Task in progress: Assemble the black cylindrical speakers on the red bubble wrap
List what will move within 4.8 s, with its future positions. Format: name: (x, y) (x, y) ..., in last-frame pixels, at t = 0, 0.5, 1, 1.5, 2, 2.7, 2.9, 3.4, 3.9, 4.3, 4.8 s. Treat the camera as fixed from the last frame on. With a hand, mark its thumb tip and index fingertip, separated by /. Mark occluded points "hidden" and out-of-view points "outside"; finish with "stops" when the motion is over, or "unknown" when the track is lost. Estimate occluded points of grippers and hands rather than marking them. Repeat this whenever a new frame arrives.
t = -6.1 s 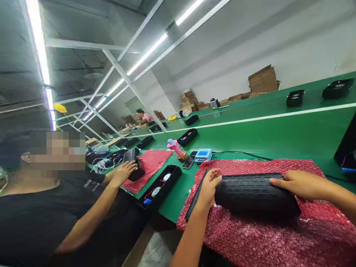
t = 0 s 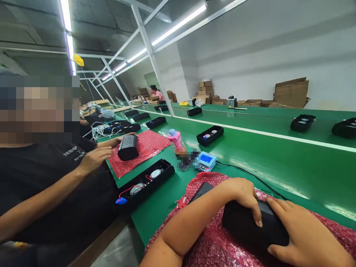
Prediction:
black cylindrical speaker: (261, 228) (262, 225) (262, 225) (262, 226) (262, 226) (264, 228) (265, 228) (268, 231) (268, 232) (266, 229) (268, 225)
left hand: (264, 229)/(255, 207) (264, 229)/(253, 207) (263, 231)/(257, 202) (265, 232)/(257, 203) (262, 230)/(256, 201) (263, 227)/(254, 208) (263, 227)/(255, 209) (265, 226)/(252, 208) (267, 229)/(254, 209) (266, 212)/(256, 204) (269, 210)/(264, 202)
right hand: (276, 241)/(263, 203) (276, 241)/(262, 204) (277, 243)/(263, 207) (278, 245)/(263, 205) (278, 245)/(264, 206) (266, 234)/(259, 228) (266, 231)/(260, 227) (282, 225)/(266, 218) (278, 228)/(265, 228) (276, 233)/(259, 224) (264, 244)/(257, 214)

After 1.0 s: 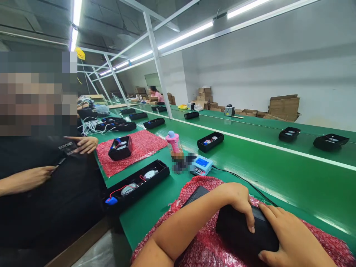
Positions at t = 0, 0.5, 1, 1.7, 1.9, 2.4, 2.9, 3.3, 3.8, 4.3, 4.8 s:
black cylindrical speaker: (255, 233) (254, 234) (255, 234) (257, 235) (258, 235) (260, 237) (260, 239) (259, 236) (260, 233) (263, 234) (264, 233)
left hand: (256, 237)/(251, 210) (258, 239)/(250, 210) (255, 236)/(250, 209) (256, 233)/(247, 216) (256, 234)/(249, 217) (258, 233)/(246, 216) (260, 235)/(247, 216) (260, 220)/(249, 212) (262, 218)/(257, 210) (261, 222)/(253, 210) (265, 216)/(254, 210)
right hand: (269, 251)/(257, 215) (269, 253)/(257, 214) (269, 253)/(257, 214) (259, 239)/(252, 234) (259, 237)/(253, 233) (274, 230)/(259, 223) (271, 233)/(258, 234) (269, 238)/(252, 230) (256, 252)/(251, 221) (270, 250)/(252, 224) (271, 247)/(253, 224)

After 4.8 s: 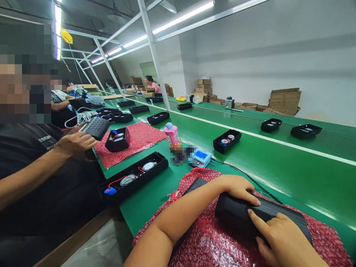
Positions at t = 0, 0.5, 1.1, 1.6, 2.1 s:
left hand: (262, 206)/(251, 200) (260, 206)/(256, 198) (260, 206)/(255, 198) (260, 207)/(255, 198) (261, 212)/(258, 201)

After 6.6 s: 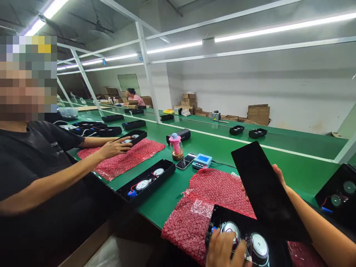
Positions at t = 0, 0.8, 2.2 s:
black patterned speaker cover: (267, 193) (250, 241) (253, 238)
black speaker housing with drivers: (245, 241) (248, 260) (248, 258)
left hand: (235, 249)/(235, 239) (221, 252)/(207, 220) (227, 257)/(236, 220)
right hand: (271, 163)/(238, 184) (235, 258)/(230, 205) (233, 229)/(228, 213)

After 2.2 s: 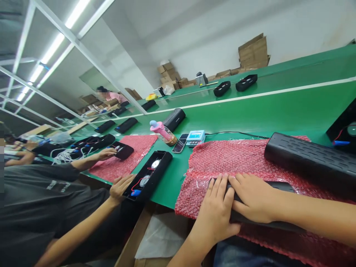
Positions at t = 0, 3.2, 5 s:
black cylindrical speaker: (314, 163) (299, 166) (300, 165)
left hand: (232, 218)/(234, 188) (230, 208)/(235, 183) (223, 194)/(232, 176)
right hand: (231, 199)/(227, 182) (281, 160)/(280, 149) (282, 158)/(282, 150)

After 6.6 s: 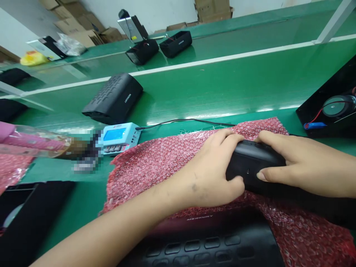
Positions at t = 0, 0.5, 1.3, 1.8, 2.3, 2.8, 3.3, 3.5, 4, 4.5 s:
black cylindrical speaker: (286, 178) (286, 177) (290, 186) (288, 186) (284, 186) (274, 180) (273, 180) (274, 181) (276, 176) (274, 177)
left hand: (236, 175)/(246, 140) (242, 181)/(247, 139) (240, 175)/(243, 152) (243, 177)/(245, 150) (243, 175)/(246, 149) (189, 144)/(193, 146) (212, 174)/(218, 157) stops
right hand: (257, 172)/(253, 154) (259, 168)/(257, 150) (262, 175)/(268, 165) (261, 174)/(267, 164) (262, 176)/(267, 164) (262, 176)/(261, 158) (264, 177)/(264, 160) (263, 176)/(262, 157) (263, 169)/(259, 151) (263, 169)/(259, 152)

